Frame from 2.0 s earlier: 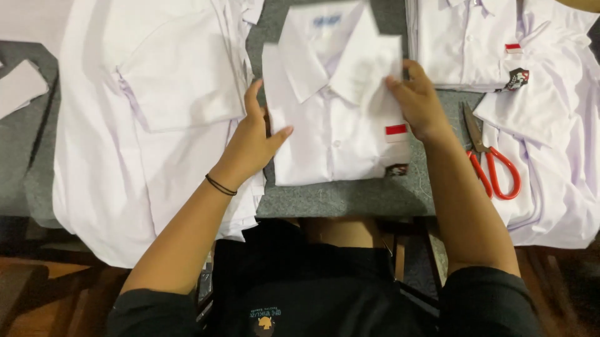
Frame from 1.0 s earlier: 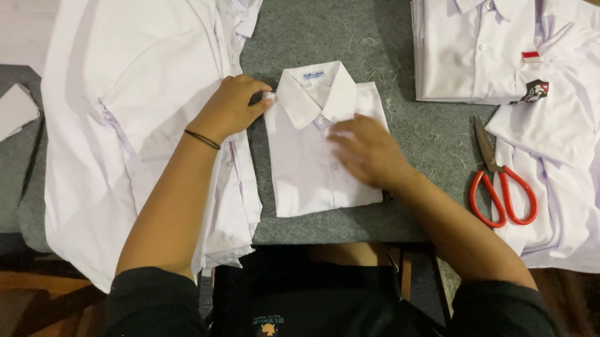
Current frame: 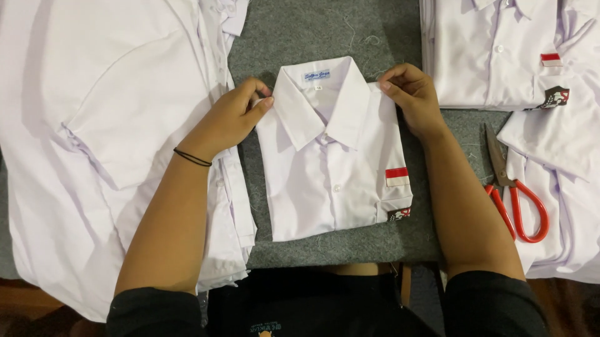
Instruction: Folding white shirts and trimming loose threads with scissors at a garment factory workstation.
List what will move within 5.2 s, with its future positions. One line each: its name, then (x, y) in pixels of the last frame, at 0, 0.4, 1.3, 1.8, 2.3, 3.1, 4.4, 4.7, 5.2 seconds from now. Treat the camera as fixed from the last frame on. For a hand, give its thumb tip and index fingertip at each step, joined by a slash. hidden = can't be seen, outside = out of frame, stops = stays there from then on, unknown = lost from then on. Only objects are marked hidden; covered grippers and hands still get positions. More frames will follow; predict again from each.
left hand: (268, 103)/(266, 100) (266, 106)/(269, 98) (369, 253)/(399, 217) (246, 99)/(250, 97) (261, 109)/(261, 107) (268, 98)/(259, 114) (264, 103)/(258, 101) (257, 99)/(263, 97) (324, 150)/(320, 111)
right hand: (381, 82)/(382, 77) (377, 91)/(376, 76) (367, 91)/(357, 92) (369, 90)/(365, 86) (367, 91)/(363, 88) (374, 88)/(373, 92) (378, 90)/(380, 91) (380, 89)/(381, 92) (321, 147)/(324, 107)

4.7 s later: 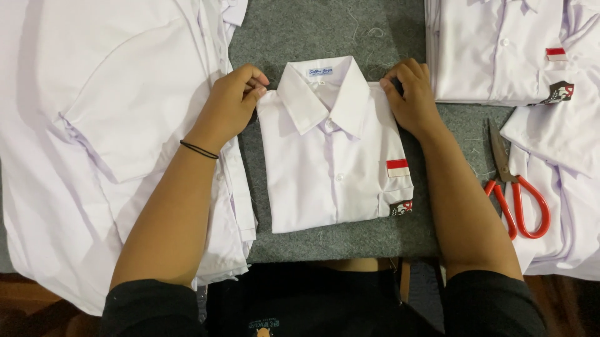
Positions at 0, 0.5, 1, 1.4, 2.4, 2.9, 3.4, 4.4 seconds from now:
left hand: (261, 89)/(267, 87) (329, 142)/(325, 101) (292, 103)/(259, 65) (269, 100)/(275, 90) (330, 150)/(330, 108) (330, 160)/(325, 114) (336, 253)/(344, 207) (283, 162)/(279, 137)
right hand: (386, 81)/(386, 84) (325, 139)/(329, 98) (323, 143)/(330, 100) (323, 142)/(328, 99) (344, 130)/(344, 92) (377, 104)/(372, 73) (372, 206)/(370, 168) (400, 157)/(393, 144)

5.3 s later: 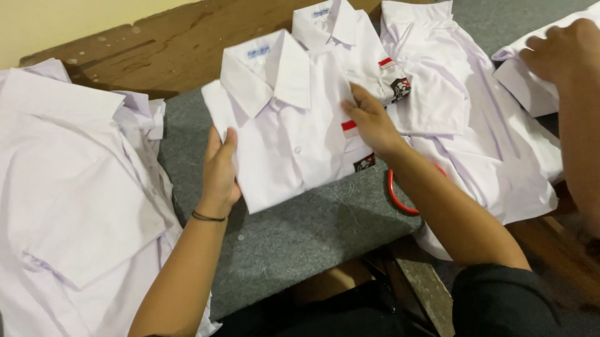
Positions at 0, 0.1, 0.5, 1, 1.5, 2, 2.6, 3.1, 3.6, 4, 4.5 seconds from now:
folded white collared shirt: (289, 124) (303, 98) (343, 51) (345, 63) (344, 65) (340, 68) (340, 66) (333, 65) (344, 66) stops
unfolded white shirt with crest patch: (80, 234) (80, 234) (80, 234) (80, 234) (80, 234) (80, 234) (80, 234) (80, 234) (80, 234) (71, 273) (88, 247)
left hand: (231, 126)/(223, 109) (249, 100)/(246, 83) (294, 49)/(287, 32) (300, 62)/(296, 46) (308, 64)/(287, 43) (344, 57)/(325, 35) (345, 117)/(330, 86) (298, 170)/(293, 144) (137, 215)/(132, 199) (144, 220)/(132, 207) (60, 180)/(39, 164)
right hand: (345, 105)/(339, 85) (361, 75)/(355, 59) (399, 25)/(390, 9) (391, 36)/(384, 25) (380, 26)/(384, 5) (330, 53)/(329, 30) (328, 81)/(332, 47) (316, 91)/(320, 67) (171, 220)/(173, 201) (152, 201)/(161, 194) (96, 151)/(107, 143)

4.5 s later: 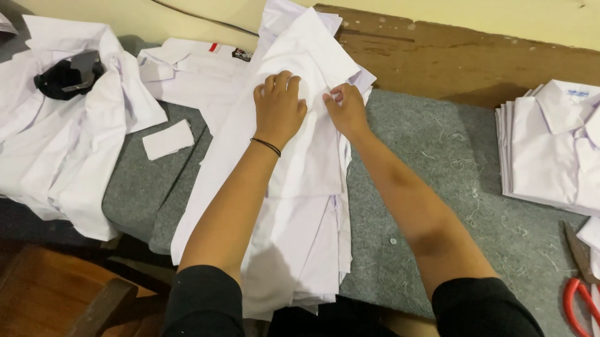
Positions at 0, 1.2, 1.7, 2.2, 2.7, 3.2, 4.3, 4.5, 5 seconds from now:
unfolded white shirt with crest patch: (281, 164) (299, 158) (405, 194) (458, 204) (392, 213) (388, 226) (389, 225) (391, 221) (405, 215)
left hand: (301, 102)/(297, 82) (312, 84)/(328, 60) (343, 95)/(350, 85) (340, 119)/(328, 103) (382, 138)/(389, 130) (376, 166)/(370, 162) (362, 129)/(385, 128) (357, 128)/(380, 124) (385, 148)/(375, 128)
right hand: (326, 96)/(333, 94) (384, 144)/(427, 97) outside outside (398, 211)/(396, 178) (379, 234)/(375, 209) (461, 205)/(459, 212) (454, 204)/(450, 203) (481, 193)/(489, 198)

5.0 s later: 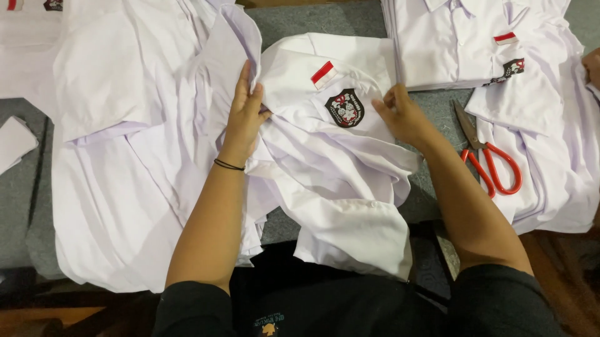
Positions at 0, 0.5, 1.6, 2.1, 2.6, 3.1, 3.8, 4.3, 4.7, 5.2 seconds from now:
unfolded white shirt with crest patch: (323, 145) (329, 152) (330, 150) (340, 149) (331, 149) stops
red-handled scissors: (479, 148) (479, 148) (479, 148) (478, 148) (497, 148) (423, 176) (412, 180) (400, 173) (396, 169) (392, 168)
left hand: (258, 82)/(247, 61) (270, 98)/(256, 63) (256, 98)/(255, 68) (340, 167)/(347, 162) (329, 162)/(341, 157) (330, 151)/(327, 157) (335, 160)/(336, 161) (331, 153)/(327, 158) stops
right hand: (374, 101)/(385, 103) (425, 191)/(436, 183) (436, 230)/(429, 219) (480, 171)/(497, 154) (491, 160)/(506, 153) (419, 215)/(432, 170) (417, 208)/(418, 173) (406, 199)/(405, 170) (399, 190)/(410, 175) (395, 188)/(395, 167)

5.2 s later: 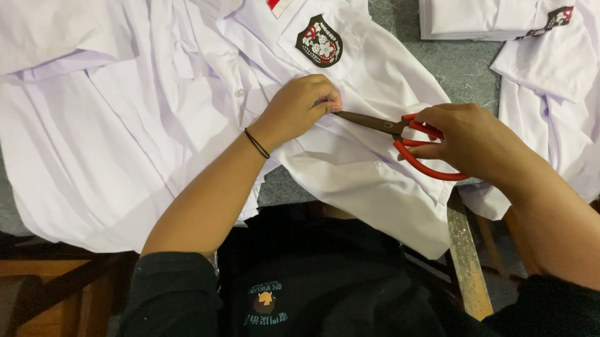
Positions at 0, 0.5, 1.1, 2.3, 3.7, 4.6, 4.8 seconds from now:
red-handled scissors: (399, 129) (425, 130) (411, 135) (409, 116) (353, 106) (348, 104) (358, 101)
left hand: (336, 106)/(336, 110) (333, 110)/(338, 109) (333, 109)/(331, 114) (293, 76)/(290, 83) (280, 77)/(282, 85) (279, 73)/(283, 81) (272, 60)/(274, 64)
right hand: (406, 152)/(408, 128) (433, 157)/(435, 126) (416, 159)/(419, 131) (414, 144)/(425, 116) (361, 129)/(374, 105) (356, 124)/(381, 112) (362, 127)/(379, 98)

